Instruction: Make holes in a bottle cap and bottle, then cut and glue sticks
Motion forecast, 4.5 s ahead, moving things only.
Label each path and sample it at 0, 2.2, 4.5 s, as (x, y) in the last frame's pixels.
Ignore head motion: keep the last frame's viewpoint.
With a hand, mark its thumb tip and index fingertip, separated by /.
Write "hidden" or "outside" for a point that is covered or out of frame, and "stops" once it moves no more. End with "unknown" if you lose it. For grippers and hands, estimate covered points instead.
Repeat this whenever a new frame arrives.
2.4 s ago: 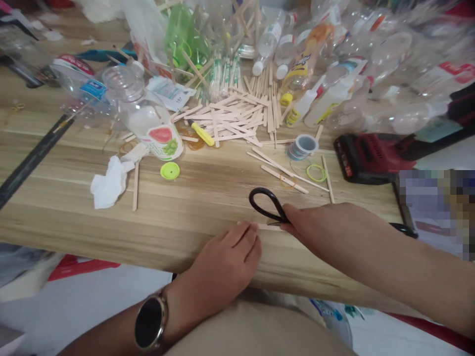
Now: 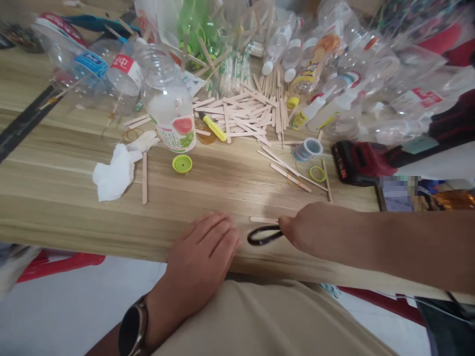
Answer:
black-handled scissors: (278, 232) (317, 248) (305, 199)
flat wooden craft stick: (270, 221) (290, 224) (281, 180)
left hand: (235, 240)/(238, 233) (273, 249)/(277, 253) (266, 196)/(258, 203)
right hand: (303, 233)/(293, 239) (316, 246)/(312, 256) (294, 196)/(282, 208)

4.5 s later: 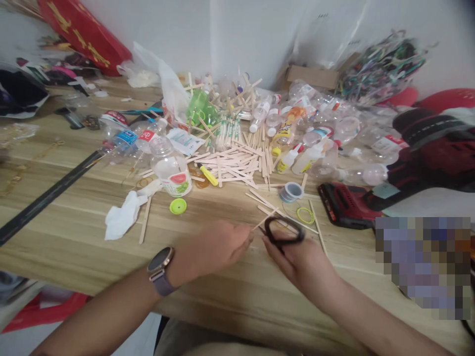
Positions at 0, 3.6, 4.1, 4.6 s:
black-handled scissors: (283, 242) (278, 231) (267, 233) (273, 240)
flat wooden craft stick: (261, 222) (253, 212) hidden hidden
left hand: (247, 237)/(242, 245) (245, 227)/(245, 235) unknown
right hand: (269, 239)/(265, 251) (256, 221)/(263, 240) (257, 225)/(263, 235) (259, 225)/(261, 230)

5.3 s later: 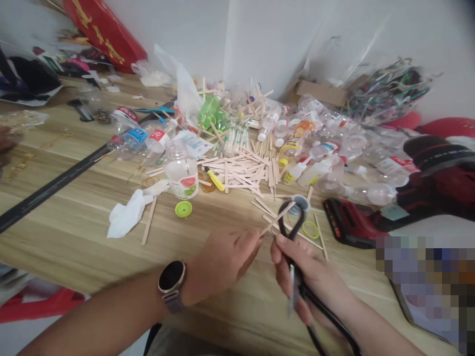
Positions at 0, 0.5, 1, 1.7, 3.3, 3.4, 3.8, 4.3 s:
black-handled scissors: (295, 272) (292, 263) (290, 256) (283, 260) (276, 256) (276, 256) (281, 264) (280, 235)
flat wooden craft stick: (273, 222) (268, 227) (269, 226) (254, 219) (268, 228) (268, 229) (266, 227) (259, 224)
left hand: (258, 244)/(261, 243) (259, 246)/(261, 243) (256, 245)/(256, 245) (256, 221)/(247, 239) (260, 242)/(254, 255) (260, 244)/(256, 256) (254, 245)/(260, 237) (253, 236)/(255, 236)
right hand: (269, 233)/(264, 261) (270, 237)/(262, 260) (272, 241)/(270, 259) (269, 247)/(267, 270) (288, 249)/(278, 249) (289, 247)/(280, 248) (266, 238)/(261, 265) (263, 236)/(268, 255)

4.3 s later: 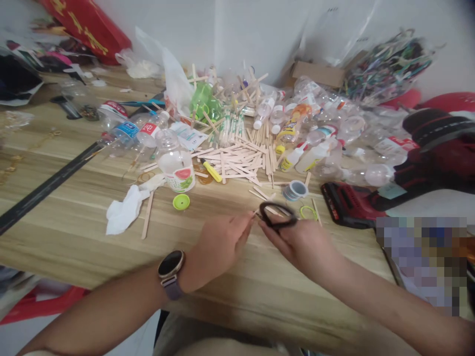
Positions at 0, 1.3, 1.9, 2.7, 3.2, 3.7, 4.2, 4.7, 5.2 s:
black-handled scissors: (278, 222) (261, 237) (272, 246) (273, 240) (276, 236) (287, 270) (271, 244) (268, 248) (277, 240)
left hand: (251, 224)/(253, 224) (251, 228)/(254, 227) (253, 228)/(256, 222) (252, 225)/(249, 227) (251, 224)/(251, 227) (252, 228)/(251, 235) (251, 226)/(247, 231) (251, 227)/(245, 236) (253, 226)/(249, 231)
right hand: (261, 223)/(267, 241) (271, 234)/(262, 234) (253, 230)/(255, 252) (258, 225)/(259, 249) (251, 225)/(258, 247) (262, 223)/(254, 250) (255, 226)/(255, 250) (251, 220)/(248, 259) (260, 231)/(258, 241)

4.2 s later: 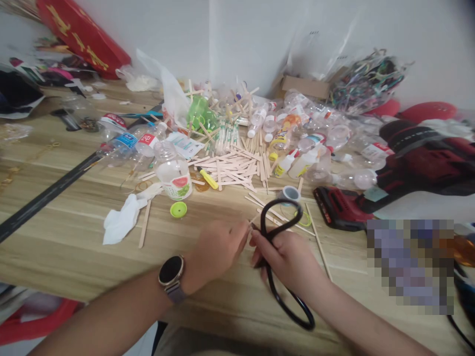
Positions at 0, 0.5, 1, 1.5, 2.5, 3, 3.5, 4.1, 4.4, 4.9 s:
black-handled scissors: (266, 249) (262, 252) (272, 244) (257, 241) (272, 242) (274, 244) (264, 232) (268, 210) (273, 216) (266, 225)
flat wooden craft stick: (255, 218) (254, 216) (257, 215) (253, 219) (241, 209) (239, 211) (248, 227) (245, 209) (243, 212) (245, 205)
left hand: (247, 232)/(243, 237) (247, 232)/(242, 242) (248, 232)/(245, 237) (253, 231)/(252, 245) (238, 216)/(238, 231) (241, 221)/(241, 228) (262, 240)/(252, 260) (257, 225)/(260, 228) (246, 222)/(252, 222) (250, 214)/(252, 226)
right hand: (251, 232)/(252, 256) (245, 226)/(244, 264) (255, 236)/(254, 247) (274, 230)/(265, 230) (258, 229)/(255, 254) (262, 232)/(259, 244) (271, 224)/(260, 209) (262, 229)/(268, 197) (276, 228)/(270, 207) (270, 236)/(264, 213)

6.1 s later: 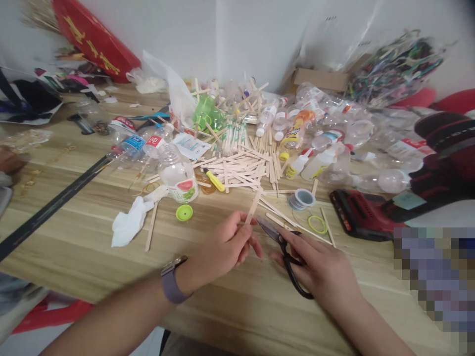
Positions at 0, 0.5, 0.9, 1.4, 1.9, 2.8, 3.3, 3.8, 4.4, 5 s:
black-handled scissors: (282, 241) (278, 239) (279, 238) (278, 239) (278, 240) (276, 243) (277, 245) (297, 241) (282, 246) (279, 242)
flat wooden craft stick: (252, 212) (252, 212) (253, 212) (252, 214) (251, 216) (253, 220) (256, 220) (257, 215) (249, 205) (252, 211)
left hand: (254, 221)/(256, 228) (249, 224)/(254, 232) (246, 223)/(248, 238) (245, 225)/(246, 240) (243, 225)/(244, 236) (240, 231)/(240, 239) (242, 229)/(244, 240) (249, 223)/(258, 225) (245, 217)/(250, 224) (251, 224)/(253, 230)
right hand: (281, 252)/(278, 231) (285, 247)/(277, 230) (287, 244)/(279, 229) (285, 243)/(277, 229) (285, 243)/(275, 230) (284, 246)/(275, 233) (286, 252)/(275, 236) (279, 252)/(283, 233) (277, 252)/(278, 239) (279, 246)/(278, 232)

